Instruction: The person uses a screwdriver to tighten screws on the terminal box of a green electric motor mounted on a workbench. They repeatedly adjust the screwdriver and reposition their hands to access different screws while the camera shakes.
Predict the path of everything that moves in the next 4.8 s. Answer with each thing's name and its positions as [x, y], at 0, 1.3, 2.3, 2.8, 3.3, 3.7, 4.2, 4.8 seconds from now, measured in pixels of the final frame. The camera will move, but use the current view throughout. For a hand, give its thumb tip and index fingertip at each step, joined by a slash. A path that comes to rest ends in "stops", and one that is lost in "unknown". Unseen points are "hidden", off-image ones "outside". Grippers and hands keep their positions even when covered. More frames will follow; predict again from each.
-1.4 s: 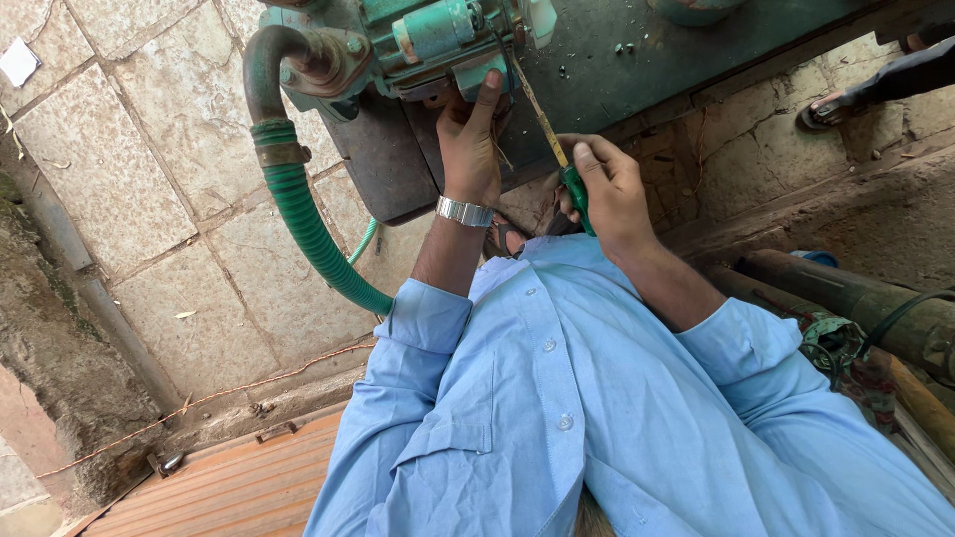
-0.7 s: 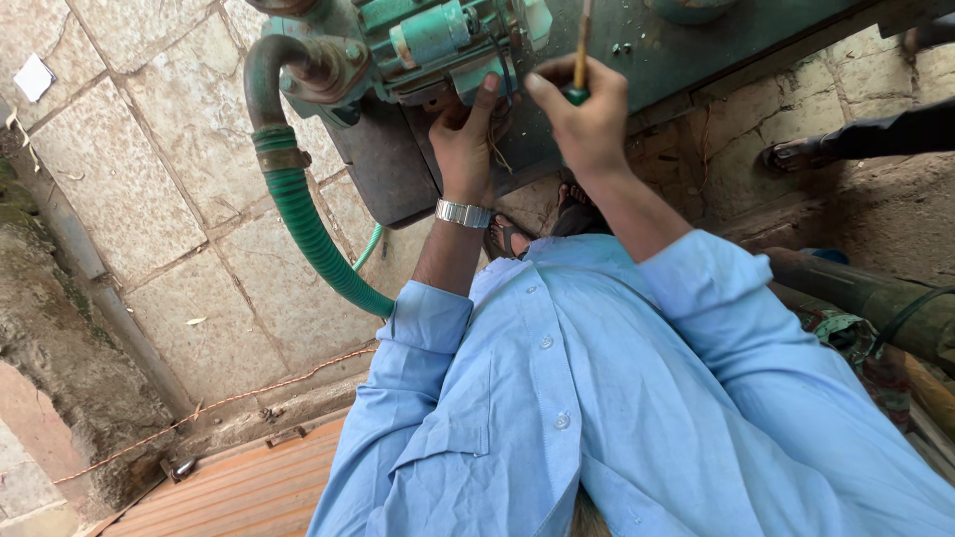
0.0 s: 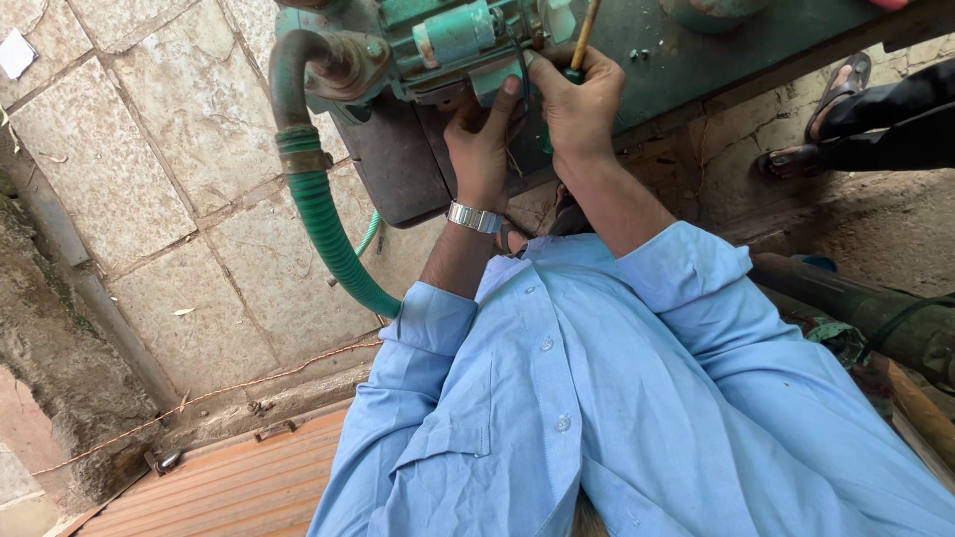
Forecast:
green-handled screwdriver: [577, 63] [562, 53] [544, 47] [560, 55] [560, 53] [565, 50] [565, 51] [575, 32]
left hand: [509, 90]/[504, 87] [498, 84]/[500, 90] [486, 87]/[496, 100] [494, 88]/[500, 100] [494, 87]/[501, 104] [495, 87]/[502, 99] [496, 88]/[502, 97] [505, 81]/[508, 90]
right hand: [529, 56]/[533, 62] [524, 55]/[534, 62] [517, 57]/[528, 69] [519, 59]/[518, 62] [517, 59]/[519, 61] [518, 55]/[518, 54] [519, 56]/[518, 49] [527, 55]/[527, 47]

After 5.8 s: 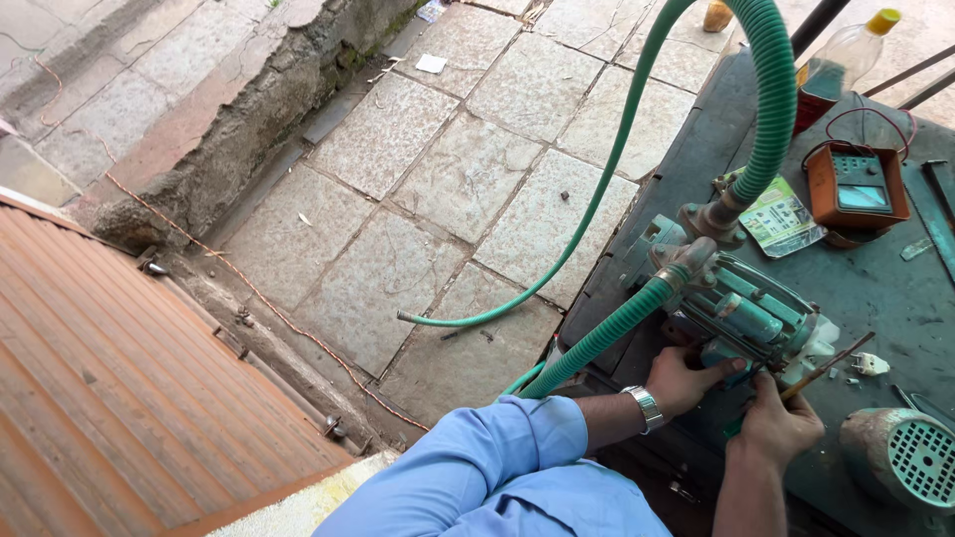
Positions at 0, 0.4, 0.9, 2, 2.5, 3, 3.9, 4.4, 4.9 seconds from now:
left hand: [739, 369]/[717, 364] [740, 370]/[715, 371] [750, 376]/[726, 369] [750, 370]/[733, 372] [755, 369]/[735, 373] [755, 371]/[733, 375] [752, 375]/[724, 377] [750, 369]/[733, 371] [754, 370]/[738, 371]
right hand: [759, 373]/[766, 372] [762, 371]/[772, 366] [770, 377]/[783, 372] [772, 375]/[770, 375] [770, 376]/[774, 379] [775, 378]/[770, 383] [779, 379]/[774, 382] [767, 378]/[766, 380] [776, 380]/[769, 379]

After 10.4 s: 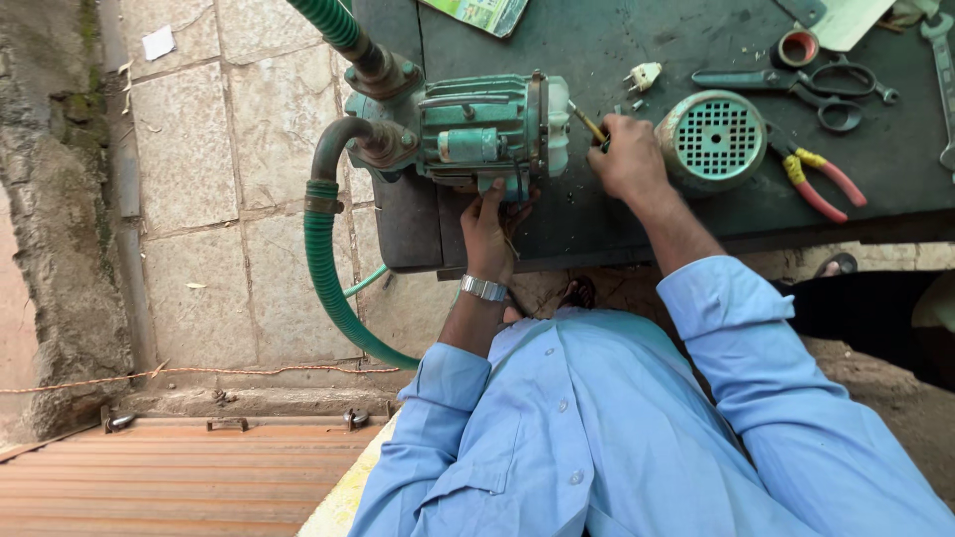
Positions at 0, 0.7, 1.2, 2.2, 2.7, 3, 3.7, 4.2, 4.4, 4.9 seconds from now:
thin motor lead wires: [510, 243] [510, 243] [510, 243] [510, 243] [511, 256] [515, 256] [504, 258] [493, 254] stops
left hand: [497, 180]/[513, 179] [499, 188]/[512, 185] [496, 198]/[513, 194] [496, 200]/[514, 192] [493, 198]/[512, 194] [489, 198]/[512, 190] [492, 197]/[505, 188] [492, 196]/[502, 191] stops
right hand: [592, 150]/[604, 138] [613, 132]/[608, 113] [639, 224]/[643, 205] [538, 275]/[538, 269] [520, 276]/[526, 281] [530, 281]/[534, 288] [515, 291]/[520, 292] [533, 222]/[544, 222] [510, 207]/[516, 226] [510, 201]/[516, 212]

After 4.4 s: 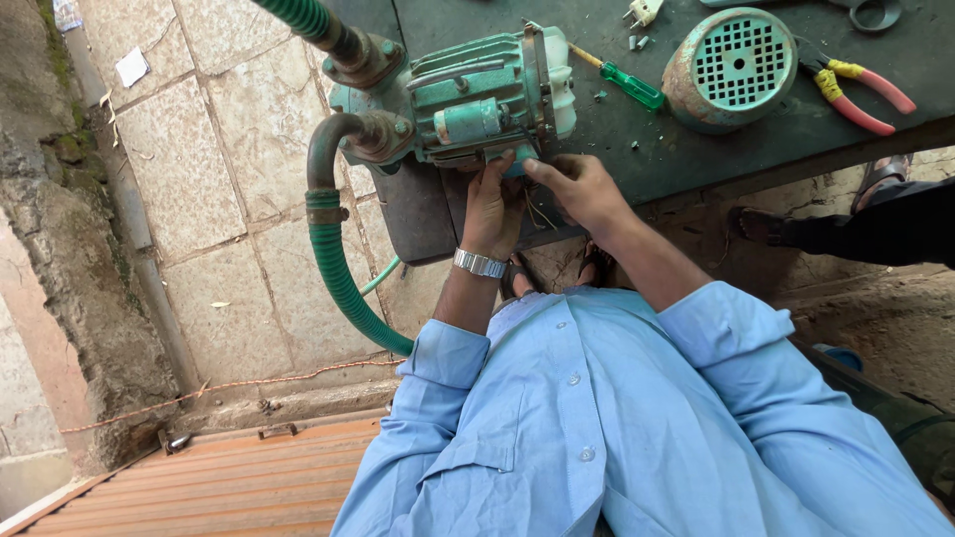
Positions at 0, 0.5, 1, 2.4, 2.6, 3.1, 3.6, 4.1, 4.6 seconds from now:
right hand: [530, 165]/[538, 185] [530, 159]/[536, 170] [555, 167]/[545, 163] [533, 180]/[530, 177] [533, 177]/[530, 176] [521, 176]/[517, 163] [522, 177]/[521, 170] [547, 166]/[543, 166] [539, 152]/[538, 164]

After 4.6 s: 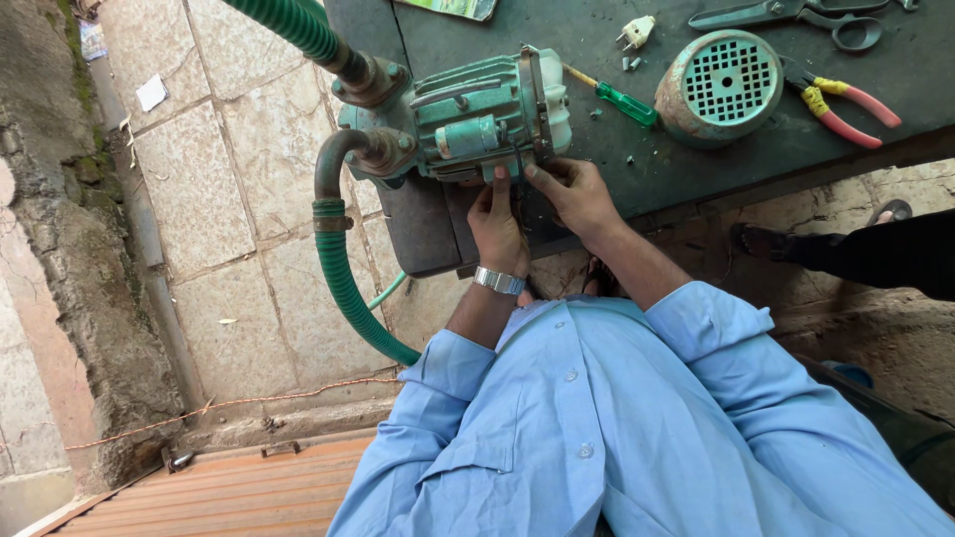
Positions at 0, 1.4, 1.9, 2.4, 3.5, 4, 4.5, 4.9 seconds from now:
left hand: [498, 173]/[513, 171] [504, 173]/[512, 181] [502, 175]/[510, 176] [492, 178]/[500, 175] [479, 174]/[492, 175] [470, 173]/[482, 171] [502, 189]/[510, 198] [500, 182]/[510, 180]
right hand: [530, 168]/[530, 180] [548, 240]/[551, 239] [550, 242]/[558, 251] [548, 240]/[552, 245] [563, 199]/[559, 199] unknown

